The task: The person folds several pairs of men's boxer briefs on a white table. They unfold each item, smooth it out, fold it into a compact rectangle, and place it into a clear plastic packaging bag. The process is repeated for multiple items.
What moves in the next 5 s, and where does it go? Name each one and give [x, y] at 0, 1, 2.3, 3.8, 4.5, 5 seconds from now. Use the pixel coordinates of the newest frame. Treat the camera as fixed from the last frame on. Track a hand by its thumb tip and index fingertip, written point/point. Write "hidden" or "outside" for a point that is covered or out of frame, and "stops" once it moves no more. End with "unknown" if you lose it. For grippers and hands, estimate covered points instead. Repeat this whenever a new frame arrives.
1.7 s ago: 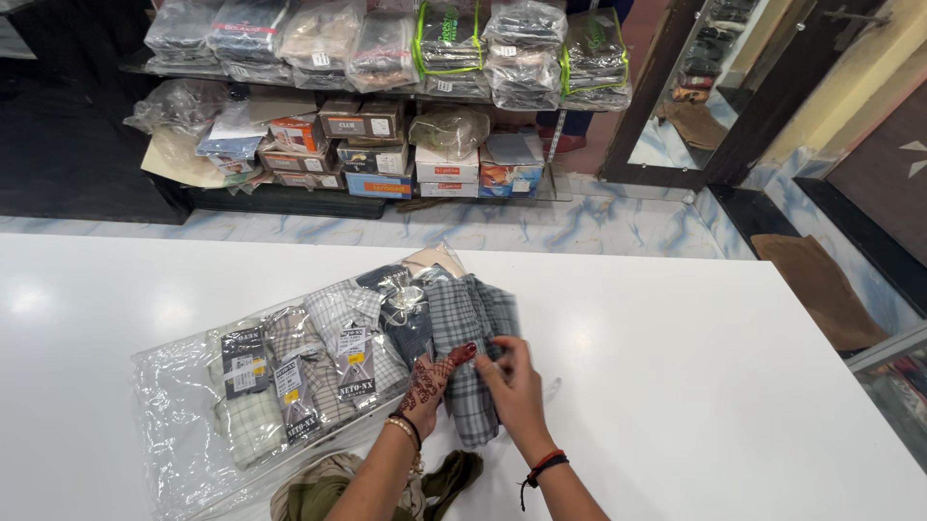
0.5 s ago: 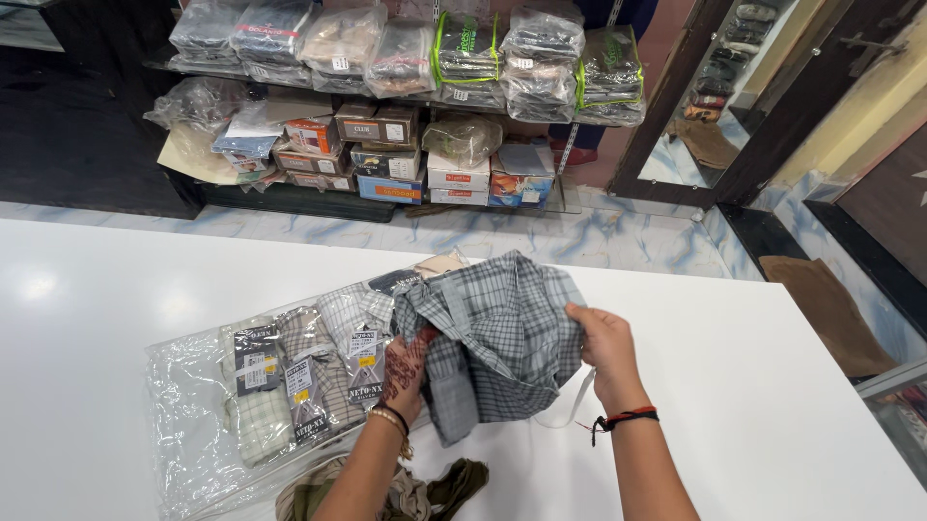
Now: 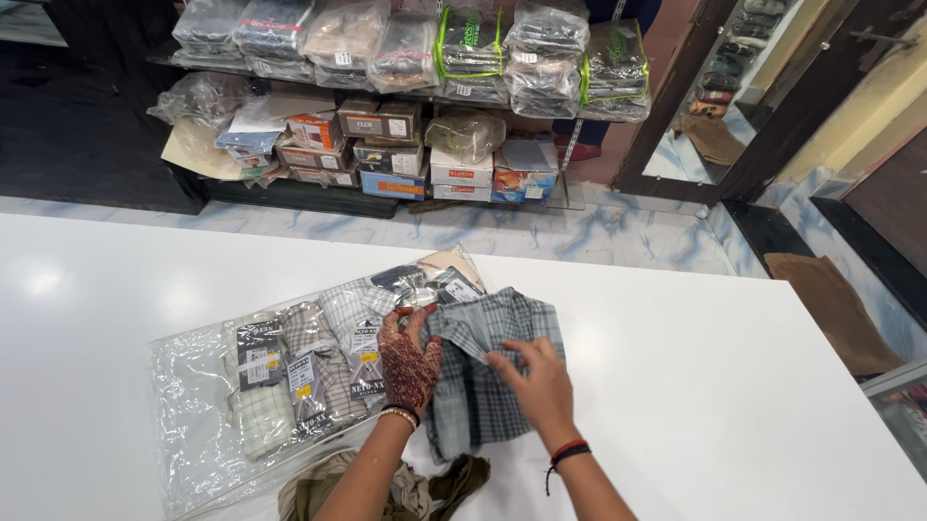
gray plaid boxer shorts: [485, 365] [510, 375] [468, 353] [481, 353] [484, 356] [485, 364]
left hand: [436, 341]/[430, 308] [458, 426]/[464, 377] [427, 365]/[372, 303] [417, 349]/[411, 329] [414, 345]/[411, 322] [422, 356]/[446, 333]
right hand: [485, 366]/[507, 349] [498, 351]/[514, 340] [446, 352]/[463, 312] [430, 350]/[454, 340] [424, 343]/[442, 339] [431, 363]/[453, 358]

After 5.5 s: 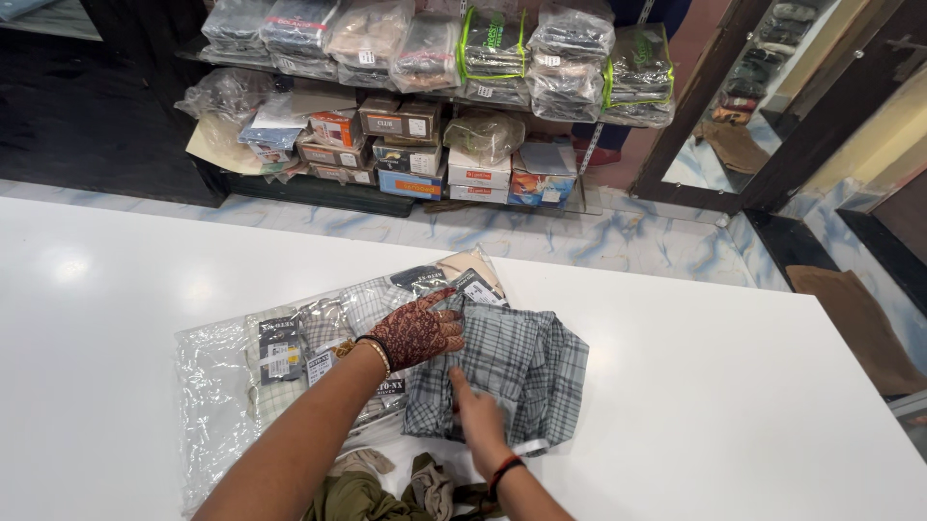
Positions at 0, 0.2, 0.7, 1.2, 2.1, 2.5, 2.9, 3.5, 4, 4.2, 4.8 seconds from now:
gray plaid boxer shorts: [497, 372] [496, 374] [488, 339] [486, 356] [458, 328] [454, 312] [458, 305] [456, 306] [460, 306] [462, 315] [454, 311]
left hand: [441, 347]/[453, 344] [441, 348]/[448, 348] [434, 346]/[441, 331] [429, 358]/[443, 349] [439, 368]/[451, 351] [435, 359]/[451, 341] [446, 343]/[445, 340] [444, 332]/[439, 329] [466, 344]/[445, 325] [467, 332]/[452, 307] [472, 346]/[461, 315]
right hand: [455, 368]/[464, 407] [453, 374]/[455, 408] [465, 363]/[477, 372] [506, 387]/[521, 416] [507, 307]/[533, 281] [474, 276]/[483, 276] [454, 356]/[467, 340] [468, 372]/[463, 335] [472, 343]/[478, 313] [471, 339]/[475, 305] [481, 353]/[485, 312]

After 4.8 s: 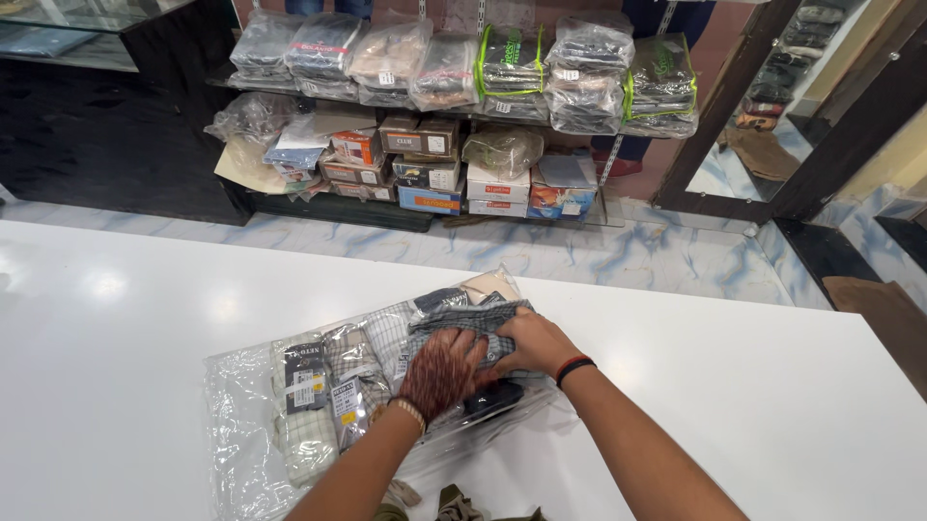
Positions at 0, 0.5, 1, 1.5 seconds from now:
left hand: [487, 373]/[474, 340] [466, 353]/[455, 322] [478, 361]/[462, 307] [435, 324]/[414, 320]
right hand: [496, 380]/[499, 337] [489, 364]/[488, 318] [488, 349]/[481, 305] [484, 331]/[491, 321]

